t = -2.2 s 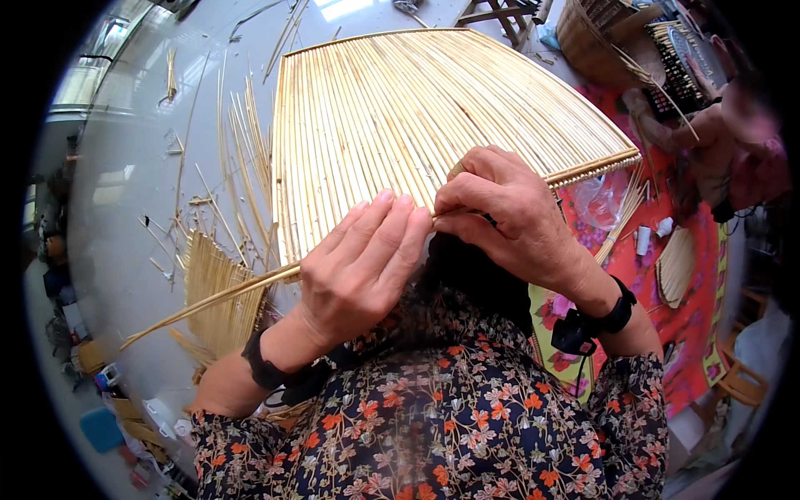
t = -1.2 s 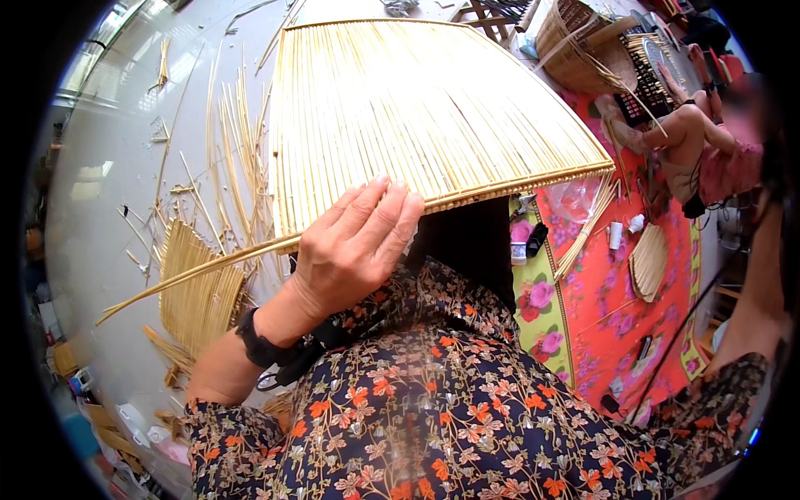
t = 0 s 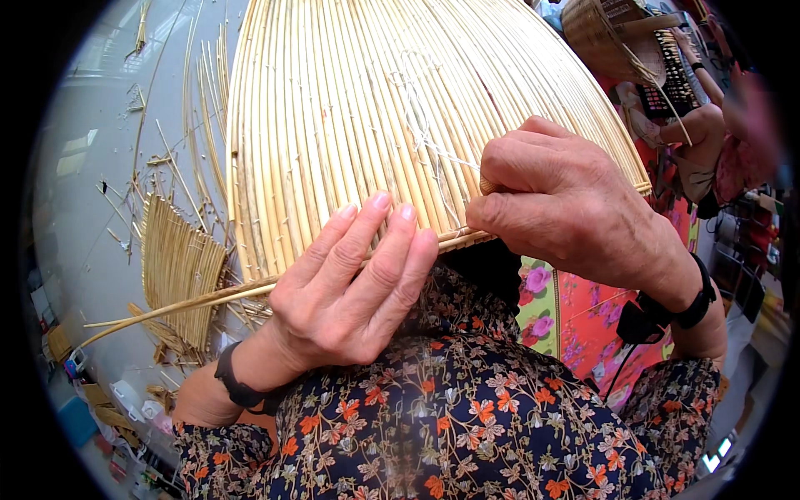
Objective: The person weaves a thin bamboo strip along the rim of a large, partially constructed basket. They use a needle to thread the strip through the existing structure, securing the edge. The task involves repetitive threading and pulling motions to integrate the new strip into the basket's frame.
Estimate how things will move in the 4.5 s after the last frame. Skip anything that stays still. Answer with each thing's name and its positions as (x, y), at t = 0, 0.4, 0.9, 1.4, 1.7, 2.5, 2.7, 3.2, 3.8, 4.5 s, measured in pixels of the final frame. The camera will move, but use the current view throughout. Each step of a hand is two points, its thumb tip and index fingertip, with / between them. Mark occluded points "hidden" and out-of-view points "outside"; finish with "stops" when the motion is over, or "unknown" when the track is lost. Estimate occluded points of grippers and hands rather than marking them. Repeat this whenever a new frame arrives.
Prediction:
large flat bamboo stalk panel: (400, 100) (398, 104) (408, 100) (400, 93) (400, 91) (409, 88) (407, 87) (409, 86) (454, 88) (453, 83)
metal needle with white thread: (475, 187) hidden hidden hidden hidden hidden hidden hidden hidden (522, 222)
pair of long thin bamboo rim strips: (265, 286) (267, 289) (271, 283) (267, 271) (268, 263) (259, 252) (258, 252) (243, 245) (249, 256) (255, 257)
left hand: (407, 261)/(421, 231) (404, 267)/(419, 236) (406, 266)/(415, 233) (411, 253)/(424, 216) (409, 243)/(419, 209) (408, 226)/(423, 194) (405, 227)/(419, 194) (383, 210)/(401, 172) (394, 211)/(419, 169) (397, 206)/(418, 178)
right hand: (500, 224)/(486, 218) (489, 252)/(496, 228) (472, 251)/(493, 237) (489, 217)/(510, 203) (466, 219)/(480, 205) (460, 194)/(472, 180) (456, 199)/(459, 176) (511, 196)/(498, 140) (406, 218)/(409, 209) (545, 195)/(533, 203)

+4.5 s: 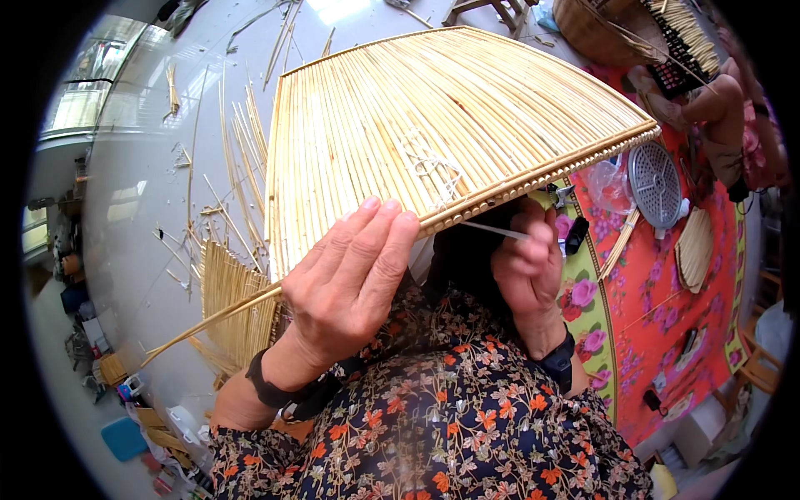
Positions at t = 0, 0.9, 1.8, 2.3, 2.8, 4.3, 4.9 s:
large flat bamboo stalk panel: (421, 122) (418, 126) (415, 125) (412, 124) (411, 122) (485, 24) (440, 1)
metal needle with white thread: (535, 237) (554, 238) (476, 256) (492, 237) (564, 243) (396, 127) (337, 83)
pair of long thin bamboo rim strips: (278, 289) (286, 292) (288, 290) (292, 292) (295, 292) (129, 246) (114, 242)
left hand: (395, 239)/(403, 214) (406, 243)/(416, 217) (402, 248)/(417, 218) (405, 250)/(423, 218) (409, 250)/(423, 219) (288, 120)/(285, 66) (252, 96)/(249, 51)
right hand: (555, 207)/(543, 216) (564, 231)/(563, 234) (489, 272)/(490, 279) (509, 243)/(500, 206) (576, 244)/(573, 242) (415, 145)/(415, 144) (352, 84)/(352, 81)

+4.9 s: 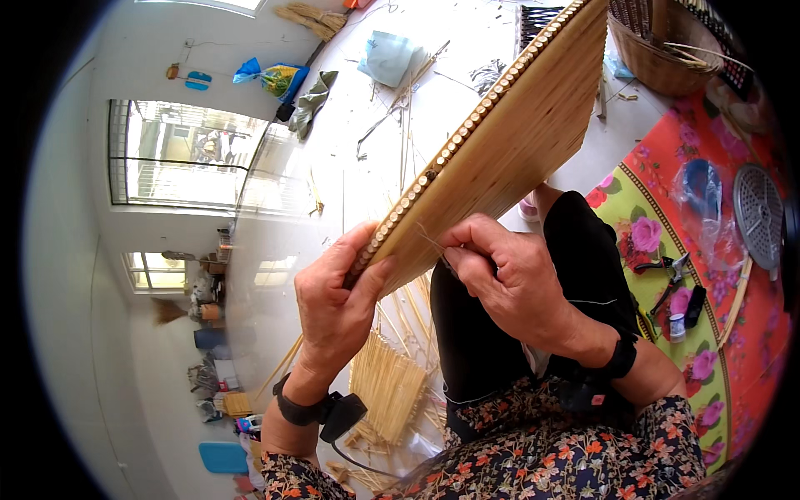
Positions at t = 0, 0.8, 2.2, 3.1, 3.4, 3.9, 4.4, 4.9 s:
large flat bamboo stalk panel: (502, 147) (509, 148) (509, 272) (508, 274) (508, 271) (504, 271) (494, 273) (493, 277)
pair of long thin bamboo rim strips: (295, 347) (297, 347) (384, 382) (395, 389) (401, 393) (407, 389) (422, 389) (416, 379)
left hand: (384, 259)/(373, 224) (388, 263)/(376, 229) (473, 367)/(480, 347) (480, 374)/(486, 355) (485, 380)/(492, 359) (488, 372)/(498, 351) (501, 369)/(505, 347) (496, 373)/(499, 351)
right hand: (449, 254)/(450, 249) (455, 257)/(455, 253) (542, 357)/(538, 358) (540, 373)/(535, 366) (538, 369)/(532, 346) (544, 373)/(536, 353) (521, 362)/(529, 352) (492, 373)/(500, 367)

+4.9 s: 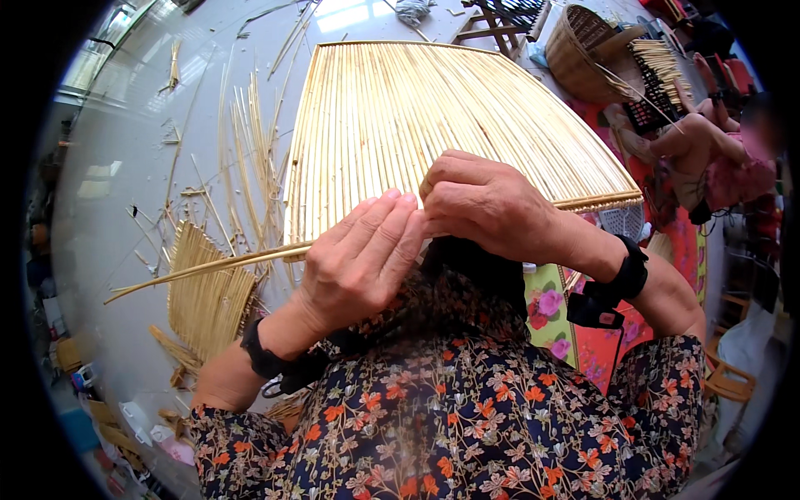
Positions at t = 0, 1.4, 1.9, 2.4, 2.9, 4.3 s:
large flat bamboo stalk panel: (431, 125) (416, 142) (415, 148) (413, 149) (414, 150) (411, 129)
pair of long thin bamboo rim strips: (299, 250) (303, 280) (305, 282) (304, 283) (306, 282) (308, 239)
left hand: (407, 242)/(419, 211) (405, 266)/(418, 242) (407, 269)/(418, 244) (410, 269)/(417, 248) (412, 268)/(420, 245) (417, 233)/(422, 205)
right hand: (426, 228)/(443, 216) (470, 243)/(466, 237) (476, 253)/(470, 247) (476, 253)/(471, 247) (486, 254)/(487, 247) (470, 219)/(483, 206)

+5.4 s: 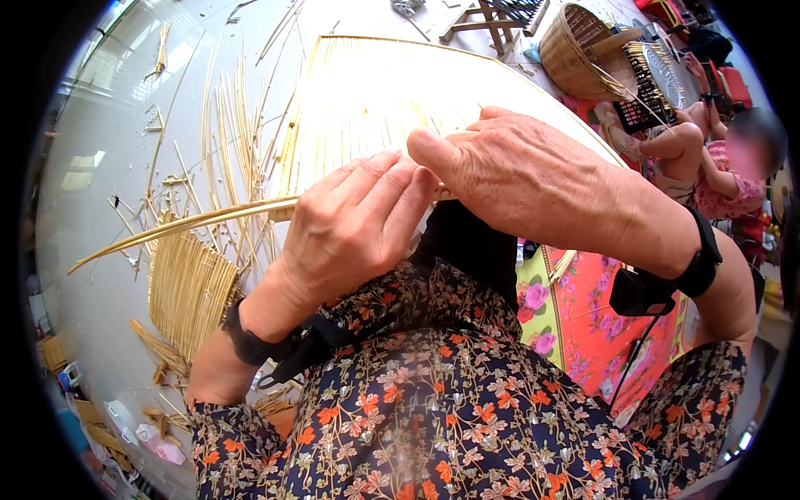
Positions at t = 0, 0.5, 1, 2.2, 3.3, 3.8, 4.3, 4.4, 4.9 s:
large flat bamboo stalk panel: (419, 107) (430, 107) (451, 112) (462, 100) stops
metal needle with white thread: hidden hidden hidden hidden hidden hidden (534, 185) (536, 195) (531, 284)
pair of long thin bamboo rim strips: (290, 204) (290, 199) (300, 201) (308, 203) (305, 201) (293, 190) (298, 205) stops
left hand: (415, 196)/(419, 171) (408, 191)/(415, 168) (420, 180)/(442, 150) (421, 184)/(444, 151) (415, 187)/(434, 152) (403, 162)/(423, 131) (406, 181)/(428, 150) (411, 184)/(430, 155) (411, 188)/(431, 157)
right hand: (441, 177)/(418, 139) (443, 190)/(414, 152) (459, 204)/(451, 188) (443, 192)/(436, 182) (433, 190)/(430, 183) (406, 211)/(405, 212) (556, 203)/(546, 197) (560, 196)/(550, 193) (549, 275)/(548, 278)

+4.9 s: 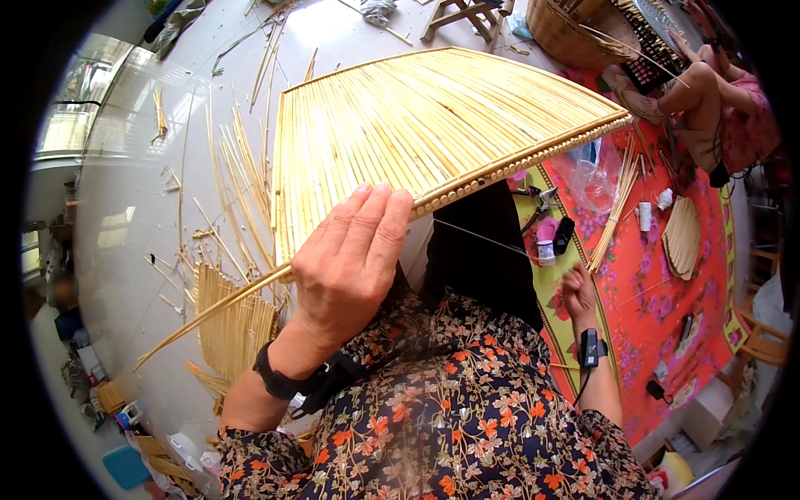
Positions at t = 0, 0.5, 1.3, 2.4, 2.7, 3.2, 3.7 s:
large flat bamboo stalk panel: (419, 127) (408, 129) (387, 137) (379, 142) (382, 139) (383, 138) (379, 131)
metal needle with white thread: (564, 275) (547, 234) (452, 212) (440, 220) (440, 227) (434, 223) (432, 206)
pair of long thin bamboo rim strips: (286, 270) (297, 286) (372, 265) (332, 279) (340, 278) (349, 268) (293, 272)
left hand: (389, 224)/(398, 191) (395, 232)/(411, 202) (370, 293)/(356, 245) (321, 293)/(315, 286) (328, 290)/(323, 286) (340, 279)/(336, 271) (304, 302)/(294, 286)
right hand: (580, 263)/(580, 266) (544, 238)/(551, 220) (454, 235)/(452, 211) (446, 235)/(447, 216) (443, 239)/(449, 221) (436, 239)/(443, 221) (433, 225)/(440, 203)

